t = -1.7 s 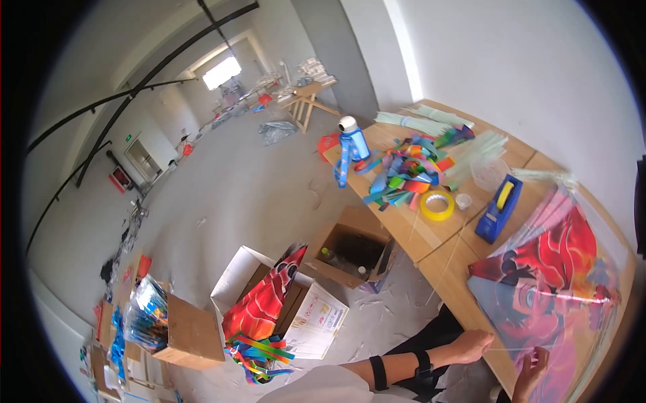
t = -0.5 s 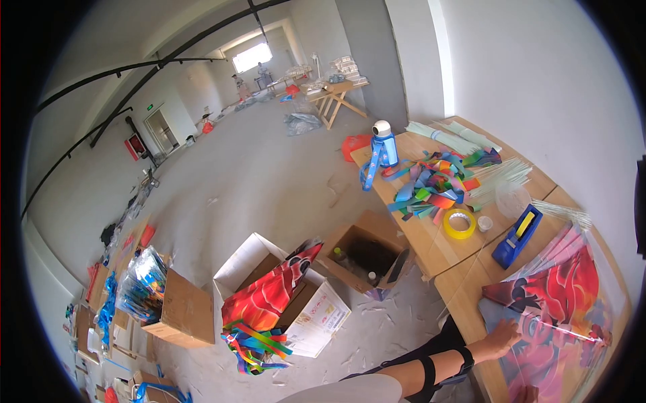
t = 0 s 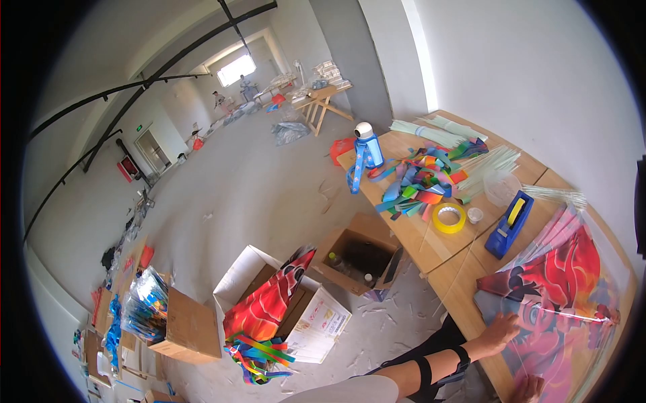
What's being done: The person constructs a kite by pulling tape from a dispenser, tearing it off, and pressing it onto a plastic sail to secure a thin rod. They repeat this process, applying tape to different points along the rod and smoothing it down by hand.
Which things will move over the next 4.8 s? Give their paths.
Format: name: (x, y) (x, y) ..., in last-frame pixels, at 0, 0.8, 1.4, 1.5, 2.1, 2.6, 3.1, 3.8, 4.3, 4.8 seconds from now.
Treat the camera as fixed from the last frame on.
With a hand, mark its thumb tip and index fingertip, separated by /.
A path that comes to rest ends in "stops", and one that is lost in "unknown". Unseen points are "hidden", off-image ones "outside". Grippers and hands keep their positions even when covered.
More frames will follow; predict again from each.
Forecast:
thin pale kite rod: (521, 361) (521, 361) (523, 364) (523, 365) (525, 368) (528, 373) (528, 376) hidden hidden (530, 381)
left hand: (508, 338)/(515, 332) (506, 340)/(513, 332) (500, 370)/(516, 343) (500, 368)/(518, 344) (499, 376)/(520, 351) (492, 371)/(515, 346) (492, 387)/(516, 361) (499, 387)/(517, 356) stops
right hand: (525, 379)/(527, 376) (529, 377)/(531, 378) (530, 379)/(532, 378) (529, 383)/(531, 382) (532, 383)/(535, 381) (534, 395)/(538, 393) stops

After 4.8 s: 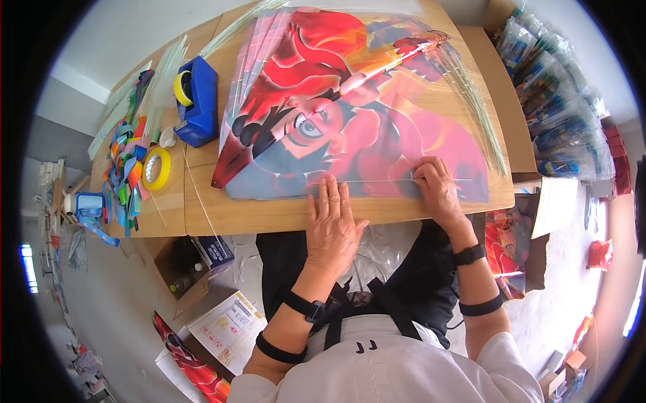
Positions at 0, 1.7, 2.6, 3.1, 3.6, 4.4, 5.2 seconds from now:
right hand: (418, 181)/(419, 177) (375, 180)/(377, 172) (380, 183)/(381, 172) (396, 184)/(399, 177) stops

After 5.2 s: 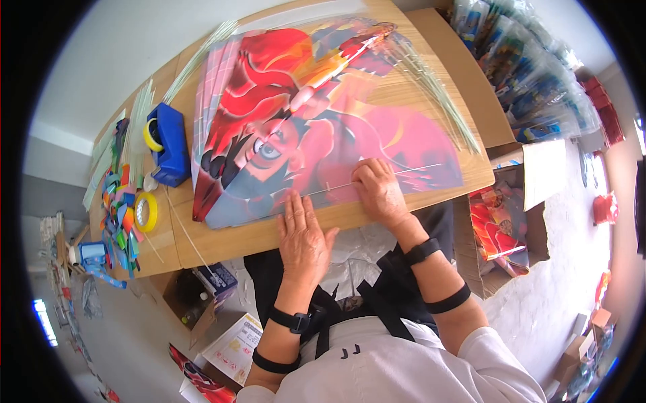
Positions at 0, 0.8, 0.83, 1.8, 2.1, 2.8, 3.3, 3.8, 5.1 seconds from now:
thin pale kite rod: (187, 234) (187, 234) (187, 234) (187, 234) (193, 249) (178, 230) (184, 233) (187, 250) (195, 236)
long strip of clear tape: hidden hidden hidden hidden hidden (157, 163) (149, 159) (180, 255) (182, 259)
left hand: (331, 231)/(305, 198) (334, 231)/(305, 198) (334, 231)/(305, 198) (216, 272)/(219, 279) (227, 311)/(231, 317) (153, 164)/(159, 168) (147, 157)/(147, 163) (213, 324)/(216, 327) (219, 336)/(219, 337)
right hand: (357, 184)/(359, 179) (359, 183)/(360, 177) (359, 184)/(360, 177) (224, 271)/(228, 268) (204, 287)/(205, 288) (190, 266)/(195, 275) (195, 266)/(201, 274) (193, 269)/(198, 277) (165, 179)/(165, 180)

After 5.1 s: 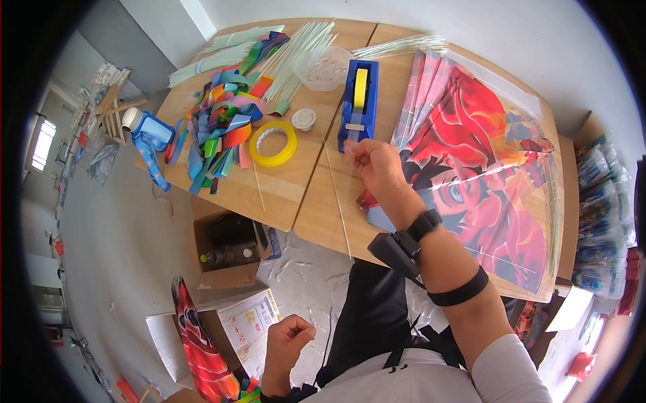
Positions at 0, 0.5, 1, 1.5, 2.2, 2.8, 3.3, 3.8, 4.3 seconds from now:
long strip of clear tape: (331, 237) (330, 237) (477, 284) (503, 282) (504, 259) (498, 258) stops
left hand: (313, 331)/(311, 332) (311, 328)/(309, 329) (385, 303)/(383, 299) (443, 266)/(440, 268) (444, 238)/(443, 235) (445, 237)/(443, 238) (439, 236)/(439, 236) (439, 236)/(439, 234) (436, 236)/(434, 232)
right hand: (356, 141)/(352, 141) (348, 147)/(352, 148) (552, 253)/(553, 256) (541, 285)/(540, 288) (539, 275)/(539, 276) stops

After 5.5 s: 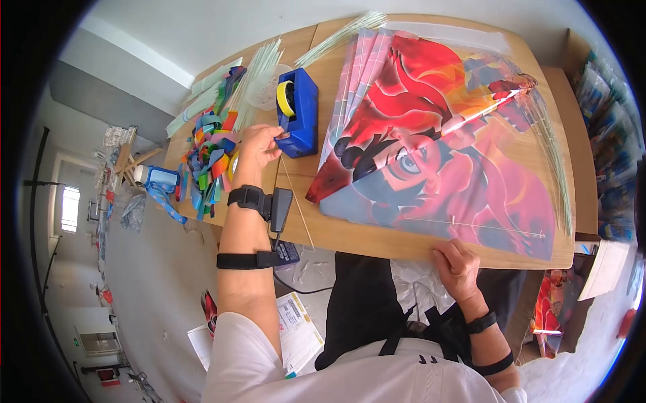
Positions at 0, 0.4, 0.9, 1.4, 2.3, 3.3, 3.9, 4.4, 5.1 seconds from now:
small piece of clear tape: hidden hidden hidden hidden (280, 140) (459, 217) (462, 220) (461, 221) (453, 220)
left hand: (282, 127)/(279, 130) (272, 139)/(267, 140) (295, 153)/(295, 157) (276, 131)/(263, 120) (276, 143)/(266, 142) (444, 211)/(441, 208) (451, 210)/(448, 214) (454, 211)/(450, 215) (438, 206)/(443, 223)
right hand: (438, 253)/(438, 250) (440, 250)/(440, 247) (439, 249)/(440, 247) (441, 249)/(441, 246) (441, 249)/(441, 247) (466, 250)/(480, 223) (465, 249)/(479, 224) (460, 251)/(472, 229) (451, 253)/(470, 223)

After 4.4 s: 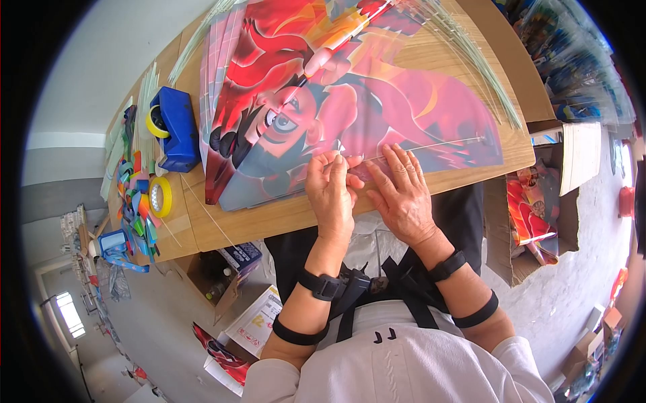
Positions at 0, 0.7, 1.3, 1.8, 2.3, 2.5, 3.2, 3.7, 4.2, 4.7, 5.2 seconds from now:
red printed plastic kite sail: (352, 123) (352, 123) (352, 123) (352, 123) (352, 123) (352, 123) (363, 116) (365, 118) (367, 119) (372, 101) (289, 51)
thin pale kite rod: (401, 152) (401, 152) (401, 152) (401, 152) (401, 152) (401, 152) (400, 141) (407, 142) (409, 146) (423, 128) (240, 39)
long strip of clear tape: (401, 152) (401, 152) (401, 152) (401, 152) (401, 152) (401, 152) (400, 141) (407, 142) (409, 146) (423, 128) hidden
left hand: (338, 153)/(339, 159) (316, 156)/(336, 171) (319, 161)/(337, 175) (321, 176)/(317, 165) (346, 198)/(334, 158) (341, 200)/(330, 159) (339, 195)/(332, 157) (339, 194)/(328, 156) (341, 197)/(331, 158) (317, 174)/(316, 161) (236, 106)/(233, 109)
right hand: (372, 193)/(374, 163) (362, 199)/(367, 158) (360, 212)/(354, 176) (360, 215)/(354, 177) (366, 199)/(366, 159) (435, 157)/(435, 136) (471, 110)/(471, 96) (396, 191)/(402, 139) (484, 133)/(487, 125) (499, 95)/(498, 104) (478, 81)/(483, 83)

